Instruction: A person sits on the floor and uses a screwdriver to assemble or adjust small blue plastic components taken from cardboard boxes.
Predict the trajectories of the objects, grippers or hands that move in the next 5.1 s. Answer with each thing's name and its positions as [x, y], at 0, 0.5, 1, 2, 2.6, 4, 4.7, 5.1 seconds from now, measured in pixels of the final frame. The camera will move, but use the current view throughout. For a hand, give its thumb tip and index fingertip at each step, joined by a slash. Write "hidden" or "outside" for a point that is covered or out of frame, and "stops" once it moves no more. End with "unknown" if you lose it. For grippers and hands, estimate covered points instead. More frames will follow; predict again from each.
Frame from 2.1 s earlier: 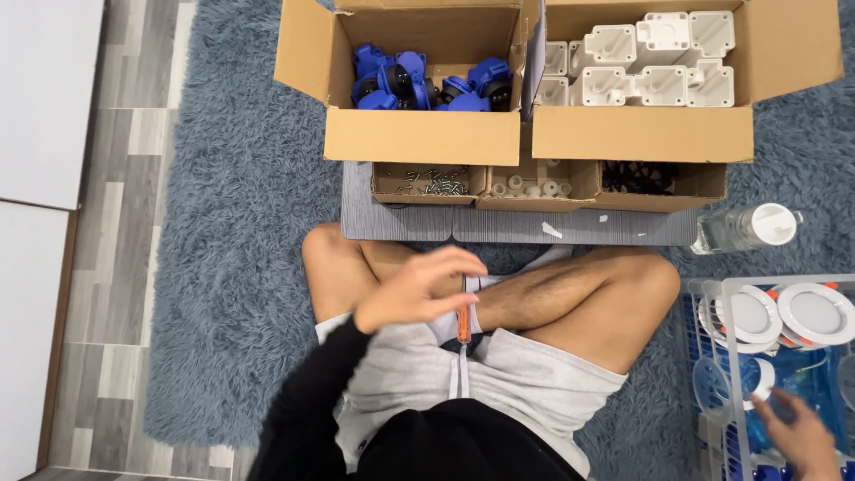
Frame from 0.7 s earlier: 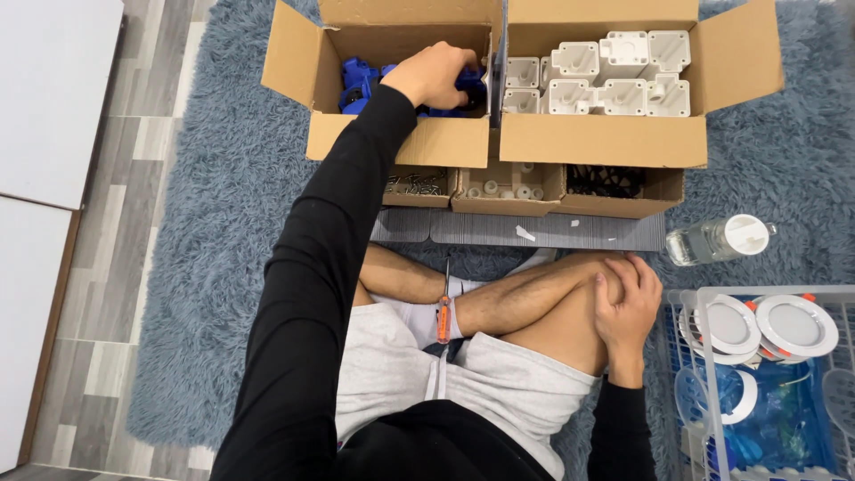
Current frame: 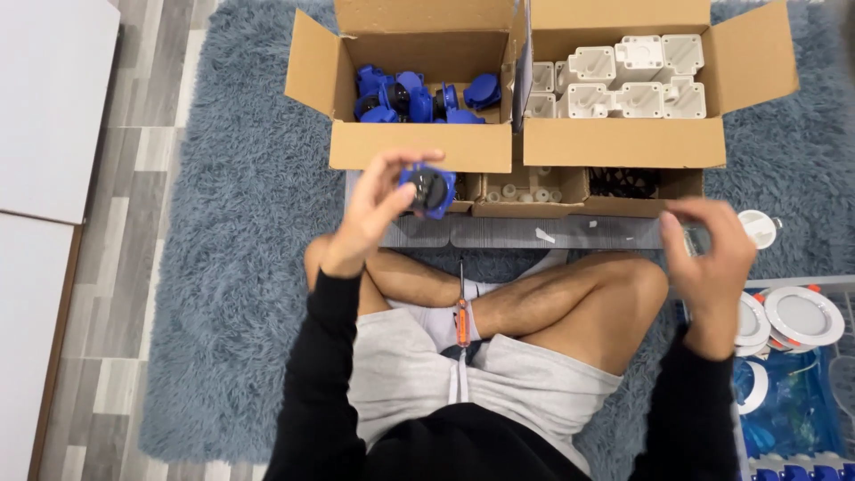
blue socket with flip lid and black core: [426, 190] [450, 249] [468, 249] [470, 244] [474, 238] stops
black rubber gasket: hidden hidden hidden [632, 189] [508, 257] [474, 283] [476, 282] [478, 254]
left hand: [413, 191]/[419, 153] [454, 268]/[450, 237] [488, 265]/[469, 243] [490, 256]/[468, 233] [491, 276]/[479, 240] [459, 281]/[461, 279] [460, 279]/[464, 278] [461, 261]/[469, 261]
right hand: [668, 221]/[673, 208] [624, 187]/[624, 198] [611, 188]/[610, 189] [641, 192]/[647, 185] [526, 253]/[531, 244] [486, 289]/[487, 287] [489, 285]/[490, 283] [490, 264]/[492, 264]

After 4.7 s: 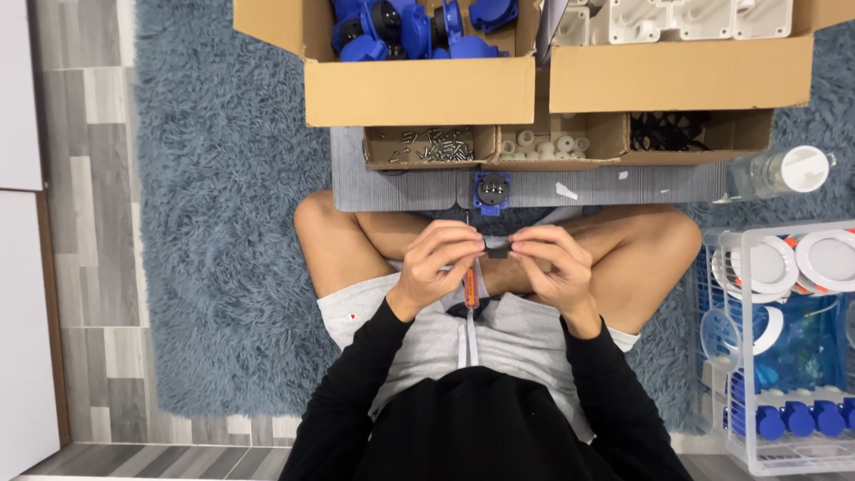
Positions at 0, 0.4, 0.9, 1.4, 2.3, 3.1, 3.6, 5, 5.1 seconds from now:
blue socket with flip lid and black core: [492, 191] [492, 191] [494, 197] [496, 197] [496, 205] [485, 207] [484, 220] [490, 247] [490, 244]
black rubber gasket: [496, 246] [498, 212] [494, 194] [496, 195] [496, 206] [484, 208] [484, 220] [494, 250] [494, 248]
left hand: [479, 245]/[483, 244] [478, 221]/[489, 223] [478, 202]/[486, 200] [479, 202]/[485, 202] [482, 225]/[484, 220] [488, 232]/[465, 191] [482, 238]/[460, 198] [508, 275]/[471, 237] [505, 271]/[469, 234]
right hand: [509, 246]/[511, 246] [511, 223]/[513, 223] [510, 205]/[511, 203] [510, 201]/[508, 201] [512, 216]/[507, 215] [506, 225]/[502, 223] [504, 210]/[501, 201] [544, 224]/[541, 215] [568, 202]/[568, 194]

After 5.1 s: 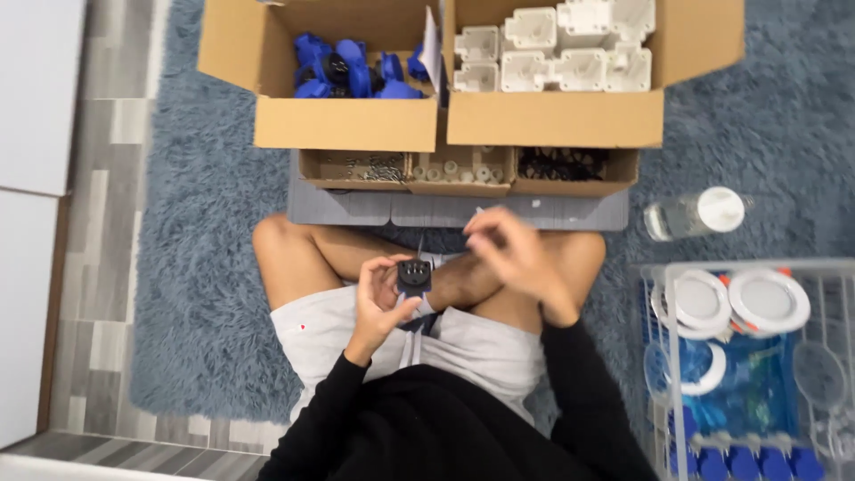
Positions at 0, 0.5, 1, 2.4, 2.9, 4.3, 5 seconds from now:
blue socket with flip lid and black core: [414, 277] [365, 266] [364, 263] [371, 264] [371, 267] [350, 286] [350, 285]
white square plastic housing: [532, 27] [532, 27] [535, 30] [410, 271] [389, 253] [371, 266] [377, 267]
left hand: [423, 302]/[392, 267] [355, 282]/[352, 251] [370, 288]/[363, 247] [379, 289]/[369, 256] [381, 279]/[387, 234] [359, 292]/[361, 251] [347, 274]/[360, 256]
right hand: [470, 240]/[470, 232] [494, 37]/[519, 38] [514, 32]/[521, 39] [386, 295]/[398, 243] [376, 284]/[378, 243] [360, 136]/[428, 157] [461, 169]/[459, 146]

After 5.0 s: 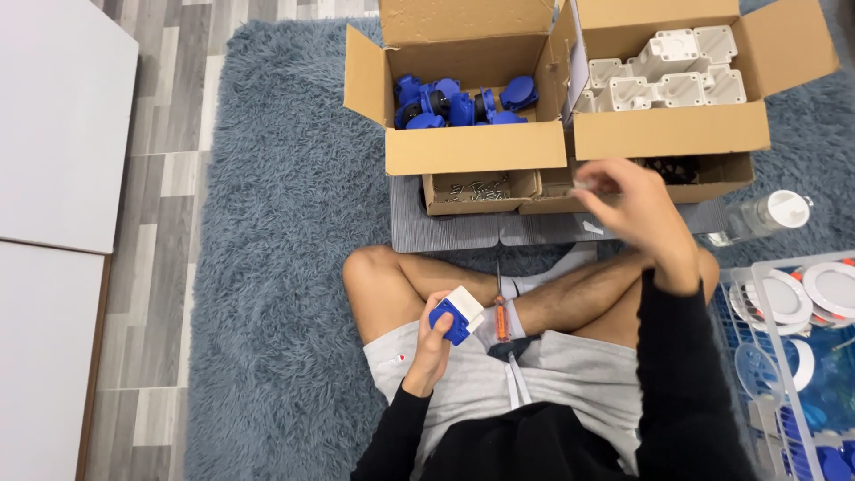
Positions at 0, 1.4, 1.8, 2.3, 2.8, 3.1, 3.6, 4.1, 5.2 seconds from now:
blue socket with flip lid and black core: [449, 322] [469, 321] [479, 320] [479, 324] [515, 370] [529, 392] [496, 330] [510, 339] [500, 250]
white square plastic housing: [464, 306] [474, 302] [476, 300] [478, 303] [510, 347] [522, 370] [494, 306] [500, 318] [494, 254]
small white threaded cap: [583, 187] [503, 311] [503, 305] [506, 308] [511, 309] [515, 309] [520, 309] hidden hidden
left hand: [450, 310]/[452, 294] [478, 310]/[470, 285] [506, 322]/[480, 283] [505, 330]/[480, 284] [533, 380]/[510, 328] [549, 402]/[522, 343] [507, 330]/[490, 286] [530, 342]/[496, 295] [519, 270]/[497, 230]
right hand: [581, 198]/[578, 178] [507, 319]/[504, 312] [503, 313]/[503, 305] [504, 318]/[505, 310] [568, 298]/[521, 327] [560, 311]/[544, 355] [525, 324]/[521, 311] [524, 295]/[516, 314] [492, 352]/[489, 338]

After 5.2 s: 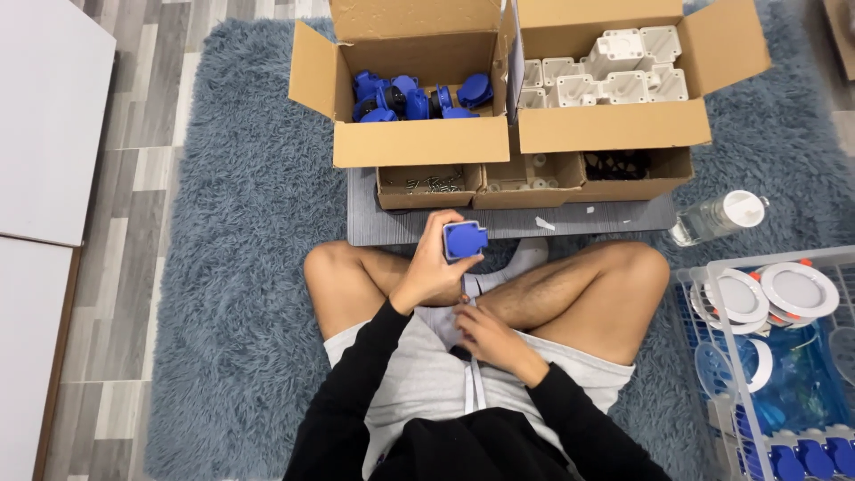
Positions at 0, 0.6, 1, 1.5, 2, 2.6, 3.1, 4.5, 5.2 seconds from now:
blue socket with flip lid and black core: [465, 240] [476, 223] [475, 222] [475, 205] stops
white square plastic housing: [462, 246] [472, 235] [472, 236] [472, 224] stops
orange-handled screwdriver: [466, 299] [579, 335] [593, 363] [637, 388] [675, 399] [583, 303] [575, 265] [629, 292] [601, 284]
left hand: [483, 259]/[461, 220] [490, 249]/[462, 206] [488, 247]/[461, 210] [461, 261]/[439, 254] [494, 252]/[493, 234] [498, 270]/[483, 240] [454, 288]/[448, 254] [393, 265]/[385, 256] [502, 261]/[493, 236]
right hand: [461, 344]/[458, 330] [577, 333]/[597, 318] [607, 355]/[645, 332] [649, 380]/[690, 375] [693, 389]/[734, 388] [571, 316]/[577, 300] [579, 269]/[584, 278] [611, 305]/[624, 305] [603, 322]/[609, 328]

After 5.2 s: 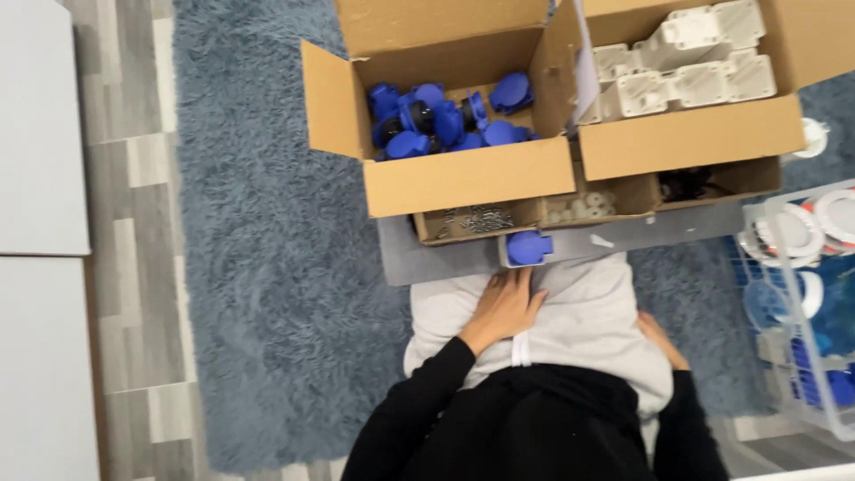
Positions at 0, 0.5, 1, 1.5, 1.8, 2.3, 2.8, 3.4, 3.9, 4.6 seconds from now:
orange-handled screwdriver: [630, 292] [616, 287] [706, 351] [741, 347] [667, 300] [601, 262] [580, 249] [618, 272] [654, 318] [635, 302]
small metal screw: hidden hidden hidden hidden hidden hidden hidden [528, 241] [531, 283] [514, 281]
left hand: [544, 293]/[532, 260] [549, 249]/[523, 247] [507, 287]/[502, 262] [518, 289]/[500, 264] [528, 291]/[516, 264] [520, 286]/[510, 259] [516, 281]/[503, 255] [538, 326]/[540, 313] [530, 303]/[510, 266] [492, 284]/[493, 277]
right hand: [628, 309]/[631, 309] [609, 298]/[608, 283] [699, 362]/[687, 343] [771, 384]/[814, 348] [697, 317]/[736, 302] [610, 267]/[637, 260] [570, 253]/[590, 245] [630, 280]/[657, 274] [695, 337]/[711, 326] [695, 312]/[700, 300]

